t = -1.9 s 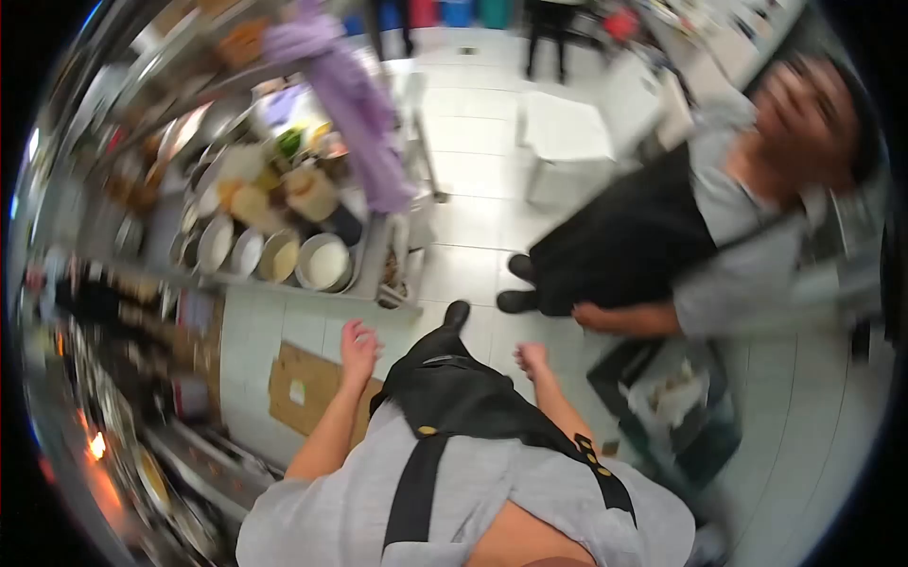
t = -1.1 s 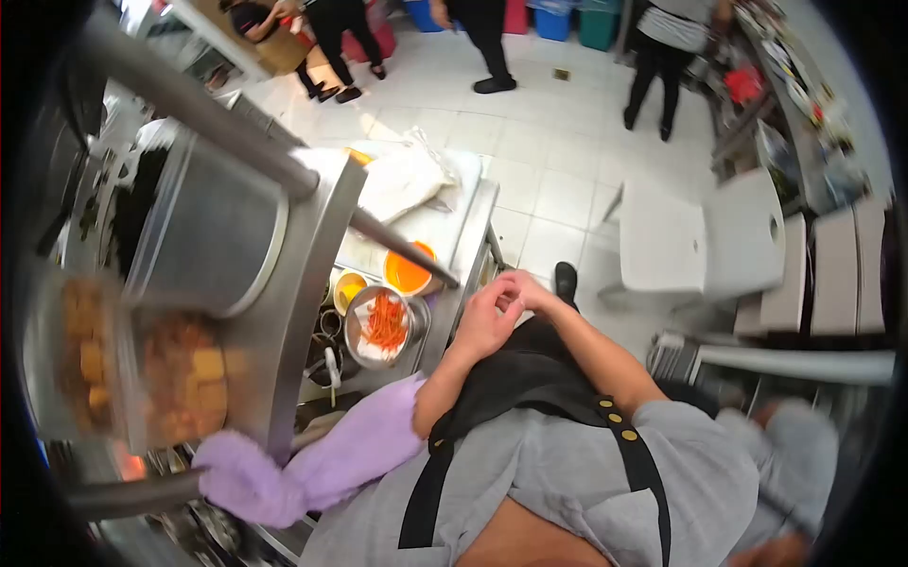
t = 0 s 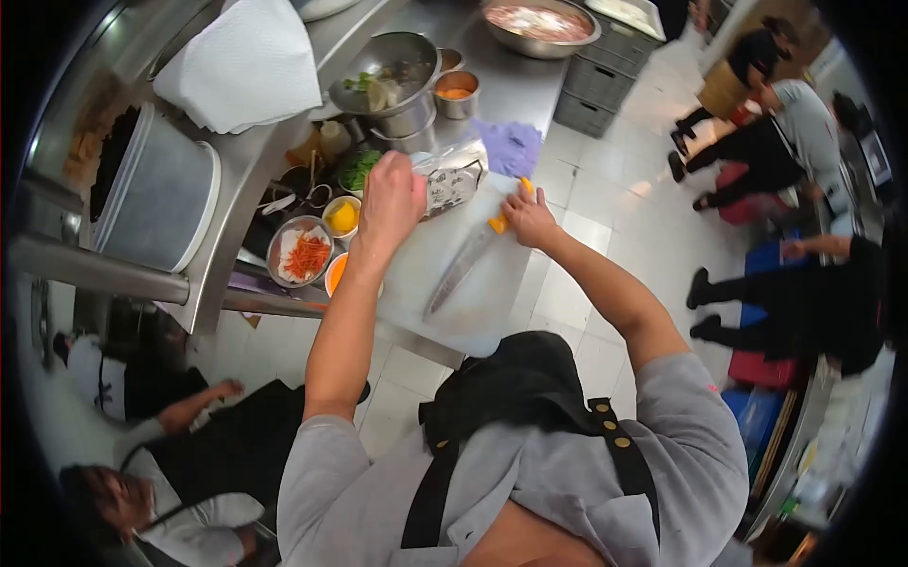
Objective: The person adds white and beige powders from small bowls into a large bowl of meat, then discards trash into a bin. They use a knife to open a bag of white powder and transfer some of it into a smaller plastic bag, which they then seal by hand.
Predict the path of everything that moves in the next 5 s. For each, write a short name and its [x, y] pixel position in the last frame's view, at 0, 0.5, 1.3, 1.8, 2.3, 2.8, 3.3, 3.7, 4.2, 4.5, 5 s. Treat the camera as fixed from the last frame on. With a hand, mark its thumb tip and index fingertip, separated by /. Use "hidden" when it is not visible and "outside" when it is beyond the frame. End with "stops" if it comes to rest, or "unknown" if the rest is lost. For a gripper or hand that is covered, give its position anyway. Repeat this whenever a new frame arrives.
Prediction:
printed plastic bag of white powder: [447, 181] [425, 182] [505, 200] [544, 217] [629, 210] [620, 285] [450, 474] [427, 521] [383, 545] [261, 476] [124, 286]
large knife with orange handle: [472, 251] [565, 205] [555, 179] [547, 189] [510, 203] [484, 218] stops
left hand: [413, 171]/[409, 170] [386, 151]/[375, 152] [439, 170]/[428, 170] [473, 197]/[464, 197] [532, 229]/[529, 231] [503, 400]/[501, 400] [422, 490]/[422, 488] [408, 515]/[408, 513] [360, 498]/[361, 496] [242, 446]/[247, 444] [80, 290]/[84, 290]
right hand: [514, 215]/[507, 202] [627, 201]/[619, 195] [628, 193]/[617, 169] [617, 196]/[605, 176] [586, 182]/[571, 170] [528, 189]/[516, 181] [520, 261]/[508, 232] [457, 390]/[432, 363] [515, 336]/[516, 319] [361, 402]/[347, 385] [164, 315]/[161, 291]

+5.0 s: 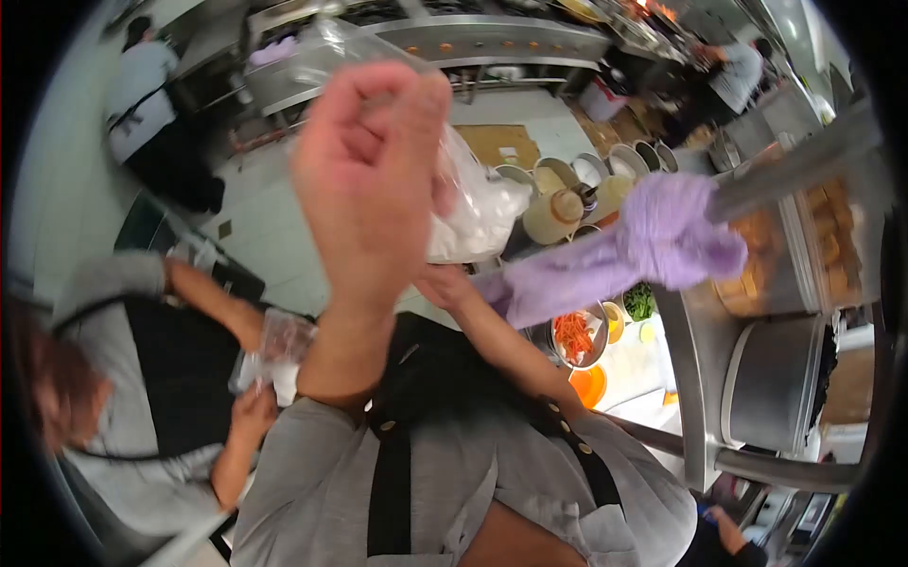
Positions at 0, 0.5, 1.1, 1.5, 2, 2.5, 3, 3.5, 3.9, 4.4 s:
printed plastic bag of white powder: [461, 191] [513, 45] [599, 120] [618, 132] [633, 134] [645, 137] [639, 133] [647, 128] [641, 122] [636, 123]
left hand: [439, 87]/[424, 92] outside [660, 116]/[663, 119] [657, 153]/[657, 155] [660, 158]/[659, 161] [664, 159]/[664, 162] [664, 159]/[665, 166] [672, 154]/[672, 160] stops
right hand: [403, 251]/[406, 195] [463, 94]/[502, 96] [567, 114]/[581, 140] [599, 111]/[604, 127] [626, 112]/[634, 123] [643, 115]/[657, 129] [636, 111]/[651, 123] [642, 105]/[654, 117] [637, 100]/[650, 111] [621, 102]/[631, 114]

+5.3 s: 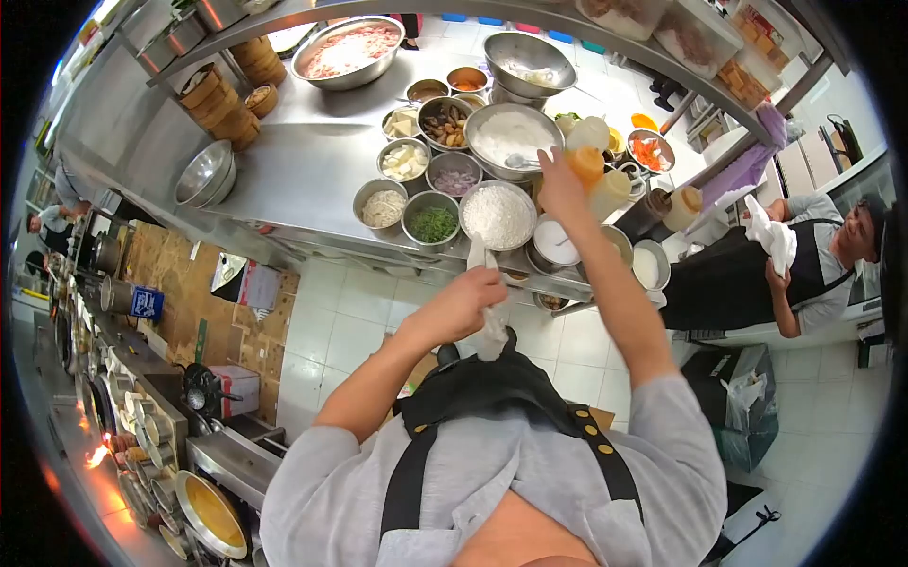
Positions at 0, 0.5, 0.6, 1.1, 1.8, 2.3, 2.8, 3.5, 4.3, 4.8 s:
printed plastic bag of white powder: [487, 301] [439, 361] [446, 368] [598, 349] [731, 247] [726, 124] [733, 90] [704, 101] outside outside
small metal spoon: [522, 162] [530, 151] [514, 183] hidden hidden hidden hidden hidden hidden hidden
left hand: [482, 305]/[491, 299] [421, 349]/[428, 343] [429, 353]/[437, 348] [617, 369]/[620, 364] [721, 223]/[715, 213] [732, 109]/[728, 108] [741, 91]/[736, 82] [711, 97]/[710, 93] outside outside
right hand: [550, 174]/[546, 156] [547, 163]/[545, 162] [537, 186]/[536, 183] [644, 378]/[639, 349] [734, 229]/[736, 226] [735, 117]/[734, 115] [733, 74]/[735, 74] [710, 94]/[710, 98] outside outside

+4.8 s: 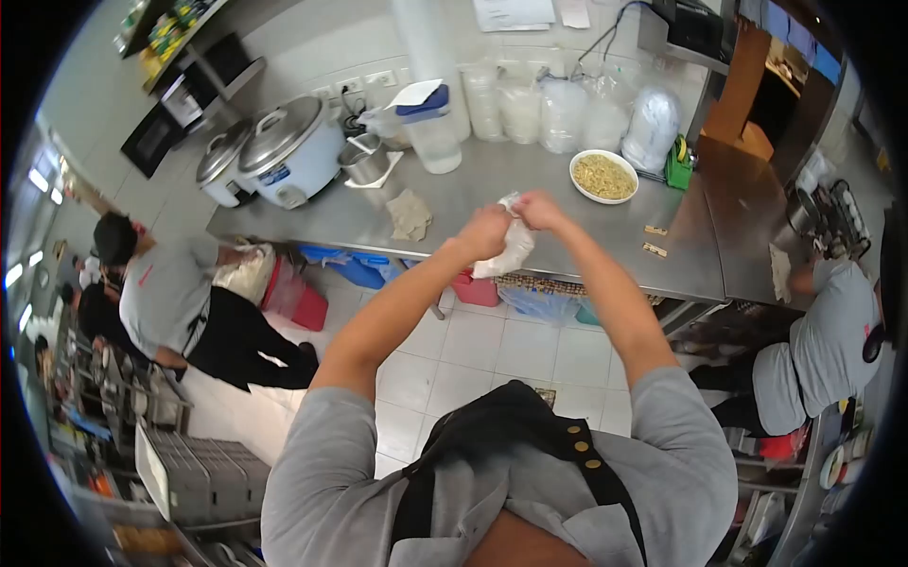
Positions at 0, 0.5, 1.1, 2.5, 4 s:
printed plastic bag of white powder: [508, 244] [512, 219] [516, 211] [614, 273] [607, 399]
left hand: [501, 235]/[510, 220] [519, 192]/[520, 197] [527, 198]/[530, 199] [623, 289]/[613, 291] [609, 278]/[607, 284]
right hand: [512, 207]/[518, 216] [526, 193]/[521, 188] [527, 192]/[532, 182] [613, 281]/[617, 284] [609, 400]/[607, 403]

